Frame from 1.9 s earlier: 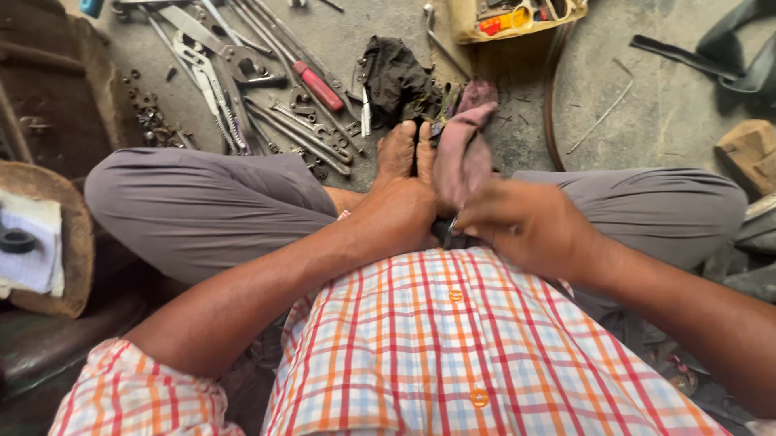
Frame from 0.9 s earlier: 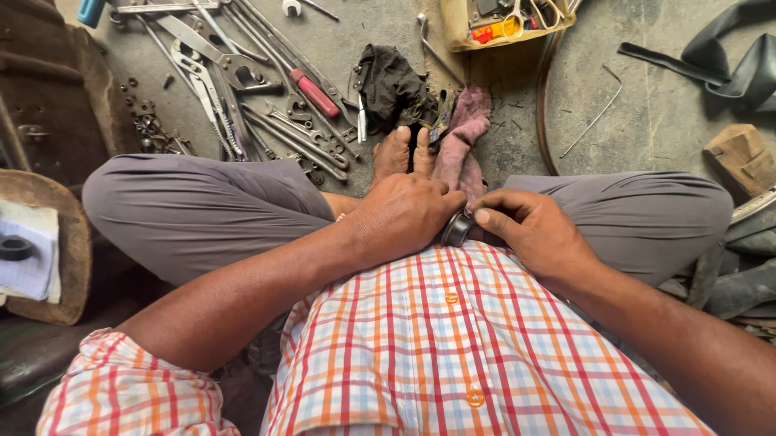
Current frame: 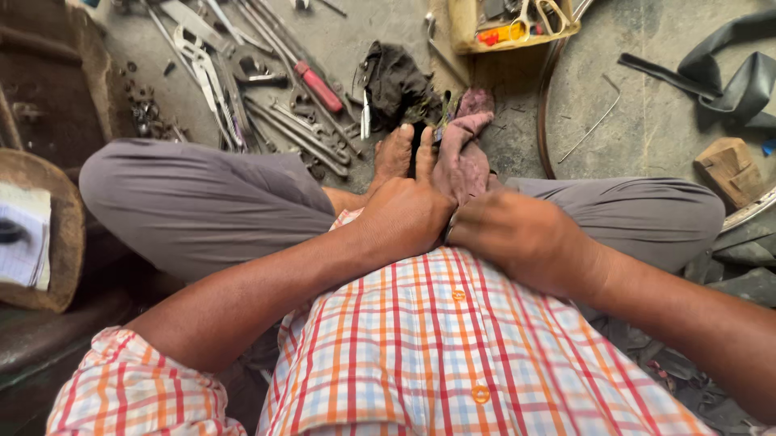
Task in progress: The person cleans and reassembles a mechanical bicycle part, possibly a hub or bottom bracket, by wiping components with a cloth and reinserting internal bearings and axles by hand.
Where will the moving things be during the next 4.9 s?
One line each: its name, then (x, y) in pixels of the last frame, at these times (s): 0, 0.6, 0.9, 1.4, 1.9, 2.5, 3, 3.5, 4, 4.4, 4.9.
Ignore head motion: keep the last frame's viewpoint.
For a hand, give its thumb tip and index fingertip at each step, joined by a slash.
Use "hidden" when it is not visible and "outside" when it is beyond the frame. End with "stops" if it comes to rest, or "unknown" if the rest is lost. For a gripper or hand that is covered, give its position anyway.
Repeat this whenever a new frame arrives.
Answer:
black bicycle hub shell: (449, 228) (453, 230) (455, 232) (470, 208) (469, 213) (465, 217) (466, 199) (483, 201) (470, 191) (465, 197) (429, 163)
pink cloth: (463, 151) (468, 151) (470, 149) (474, 146) (471, 144) (470, 141) (473, 141) (472, 134) (473, 133) (468, 135) (510, 154)
left hand: (440, 226)/(438, 215) (441, 211)/(435, 174) (447, 211)/(461, 162) (447, 209)/(459, 190) (451, 202)/(453, 195) (456, 205)/(464, 191) (459, 193)/(466, 180) (463, 184)/(463, 179) (452, 209)/(465, 181) (446, 204)/(457, 164) (434, 192)/(446, 166)
right hand: (476, 255)/(458, 234) (474, 246)/(465, 229) (472, 226)/(466, 214) (491, 196)/(483, 185) (485, 198)/(482, 190) (477, 215)/(486, 191) (478, 212)/(485, 199) (489, 176)/(489, 181) (478, 187)/(480, 175) (477, 184)/(478, 174) (572, 122)/(568, 124)

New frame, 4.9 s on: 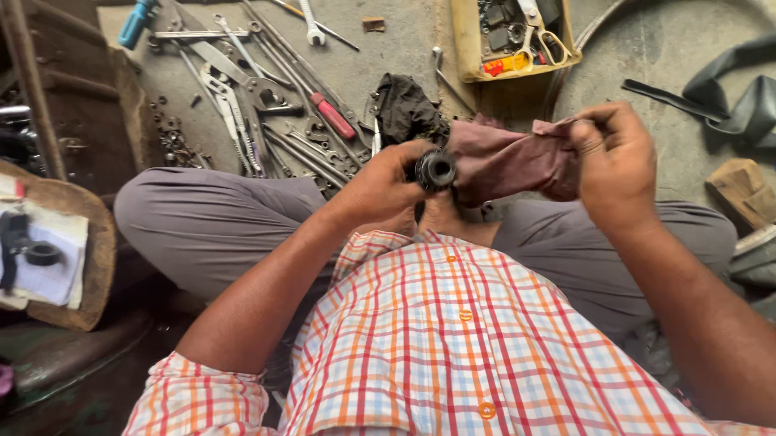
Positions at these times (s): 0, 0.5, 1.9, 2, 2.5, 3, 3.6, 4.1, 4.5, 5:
black bicycle hub shell: (433, 171) (444, 159) (436, 179) (437, 172) (448, 148) (385, 152) (322, 75) (330, 80) stops
pink cloth: (512, 160) (491, 166) (448, 134) (455, 130) (446, 140) (460, 150) (473, 156) (485, 206) (482, 159) (726, 220)
dark grey rag: (405, 109) (405, 109) (405, 109) (405, 109) (405, 109) (405, 109) (390, 118) (460, 134) (459, 134) (758, 133)
olive patterned rag: hidden hidden hidden hidden hidden hidden hidden hidden (464, 191) (558, 172)
steel slip-joint pliers: (376, 133) (376, 133) (376, 133) (376, 133) (376, 133) (376, 133) (376, 133) (376, 133) (374, 119) (452, 34)
dark threaded axle: hidden hidden hidden hidden hidden hidden hidden (433, 110) (386, 104) (409, 54)
left hand: (439, 199)/(449, 174) (435, 158)/(448, 138) (415, 146)/(433, 150) (415, 144)/(433, 148) (434, 160)/(445, 163) (389, 157)/(388, 141) (332, 92)/(313, 92) (398, 125)/(369, 133) (381, 127)/(382, 138) (396, 89)/(388, 93)
right hand: (568, 128)/(565, 129) (518, 152)/(517, 155) (449, 157)/(453, 145) (465, 143)/(468, 133) (446, 174)/(434, 159) (503, 138)/(495, 126) (406, 149)/(409, 130) (495, 184)/(497, 171) (480, 211)/(480, 198) (451, 223)/(470, 185)

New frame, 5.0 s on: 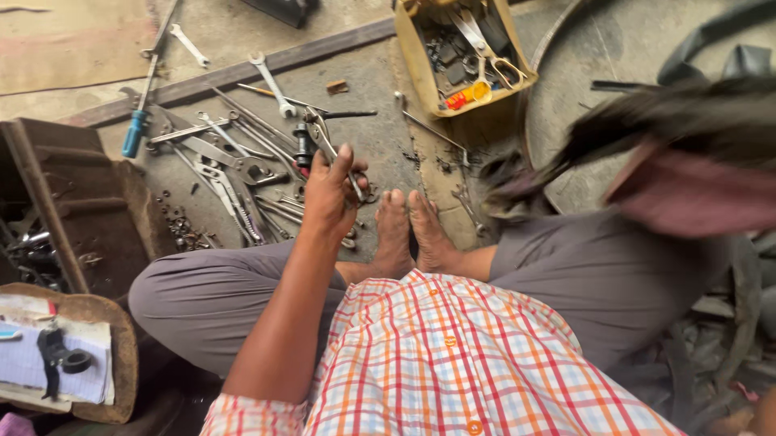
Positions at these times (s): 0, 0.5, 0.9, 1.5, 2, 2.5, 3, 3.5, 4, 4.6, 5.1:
pink cloth: (691, 194) (676, 176) (665, 163) stops
dark grey rag: (673, 121) (680, 115) (650, 109) stops
olive patterned rag: (515, 184) (541, 142) stops
steel slip-joint pliers: (330, 148) (364, 178) (400, 183) (414, 188) (408, 199) (398, 198) (388, 197) (409, 215) (405, 212) (380, 189) (389, 228)
dark threaded axle: (347, 115) (366, 135) (379, 148) (396, 148) (398, 164) (434, 230) (359, 150) (376, 149) (378, 152) (360, 144) (374, 173)
small steel spanner: (469, 210) (469, 210) (453, 187) (432, 205) (449, 218) (465, 230) (467, 232) (469, 235) (469, 235) (445, 191) (421, 182)
left hand: (345, 148)/(342, 150) (343, 172)/(374, 181) (377, 172)/(401, 193) (396, 180)/(416, 201) (407, 188)/(417, 215) (424, 248)/(414, 213) (385, 189)/(379, 192) (402, 197)/(393, 205) (403, 198)/(396, 198) (369, 169)/(388, 199) (377, 193)/(398, 225)
right hand: (440, 245)/(449, 204) (512, 187)/(537, 153) (457, 195)/(464, 189) (423, 175)/(420, 181) (423, 182)/(428, 181) (475, 212)/(466, 208) (445, 154)/(454, 148) (424, 159)/(426, 165) (421, 158)/(428, 161) (455, 196)/(454, 187) (433, 185)/(433, 177)

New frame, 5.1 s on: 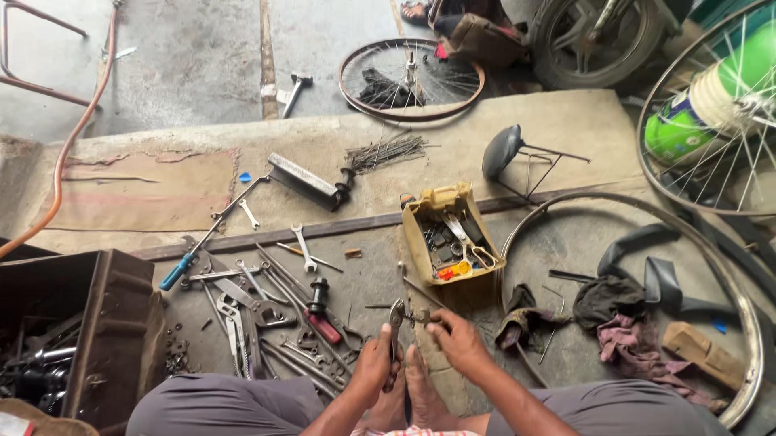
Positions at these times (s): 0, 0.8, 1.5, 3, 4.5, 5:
steel slip-joint pliers: (395, 325) (408, 311) (397, 301) (410, 309) (409, 312) (411, 316)
dark threaded axle: (384, 306) (398, 292) (388, 283) (394, 283) (396, 286) (396, 295)
small steel spanner: (421, 317) (416, 344) (423, 296) (427, 301) (436, 317) (439, 309)
left hand: (384, 324)/(398, 357) (395, 318)/(406, 348) (388, 309)/(392, 338) (402, 319)/(400, 334) (403, 323)/(398, 338) (404, 325)/(400, 344)
right hand: (431, 325)/(431, 319) (419, 319)/(416, 318) (430, 304)/(428, 300) (427, 302)/(431, 295) (427, 305)/(427, 306) (426, 316)/(429, 310)

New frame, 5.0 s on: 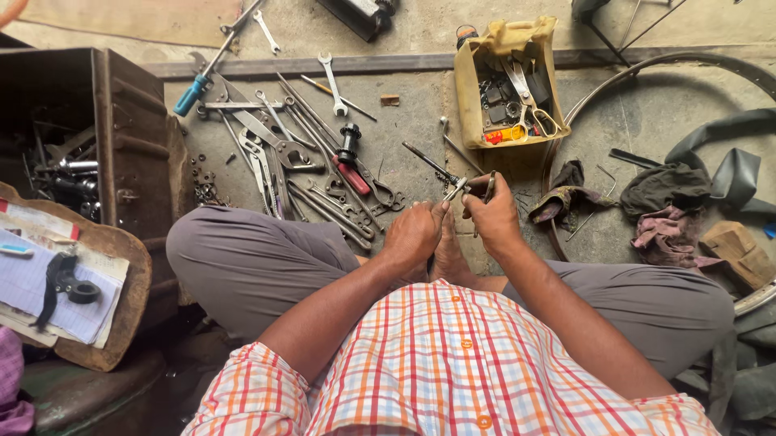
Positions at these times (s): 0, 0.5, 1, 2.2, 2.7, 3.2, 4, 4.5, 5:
steel slip-joint pliers: (452, 193) (455, 198) (466, 202) (384, 158) (336, 161) (226, 137) (212, 156) (202, 169) (202, 169)
dark threaded axle: (433, 166) (436, 175) (460, 173) (450, 153) (450, 153) (450, 153) (450, 153) (466, 167) (461, 176)
small steel spanner: (489, 190) (478, 198) (502, 227) hidden hidden hidden hidden hidden hidden
left hand: (445, 201)/(433, 219) (447, 205)/(433, 213) (453, 209)/(442, 213) (391, 166)/(380, 177) (350, 173)/(354, 180) (245, 160)/(248, 160) (266, 141)/(252, 136) (321, 150)/(314, 142) (332, 163)/(325, 153)
right hand: (467, 194)/(472, 188) (467, 199)/(472, 193) (500, 203)/(497, 199) (445, 187)/(441, 175) (427, 180)/(433, 174) (435, 184)/(440, 178) (459, 175)/(465, 171) (462, 182)/(474, 176) (456, 188)/(469, 181)

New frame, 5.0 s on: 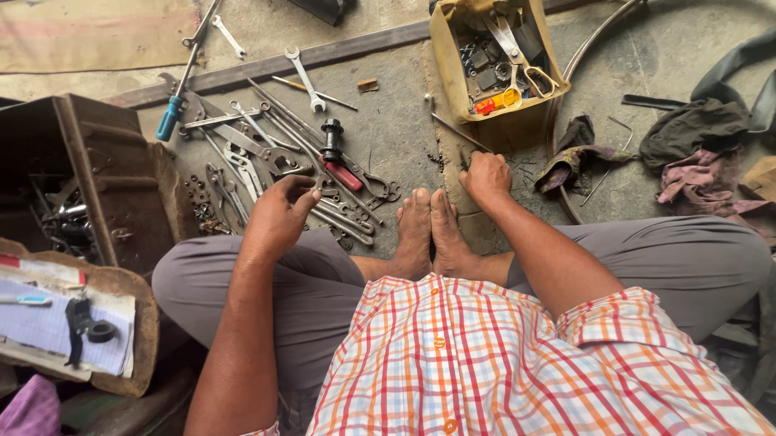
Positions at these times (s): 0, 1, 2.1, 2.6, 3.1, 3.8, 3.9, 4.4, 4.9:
dark threaded axle: (466, 162) outside hidden hidden hidden hidden hidden hidden hidden
left hand: (318, 192)/(310, 181) (487, 205)/(487, 188) unknown
right hand: (462, 176)/(475, 166) outside outside outside outside (474, 194)/(472, 181) (469, 187)/(470, 176) (447, 198)/(440, 187) (412, 281)/(410, 276)

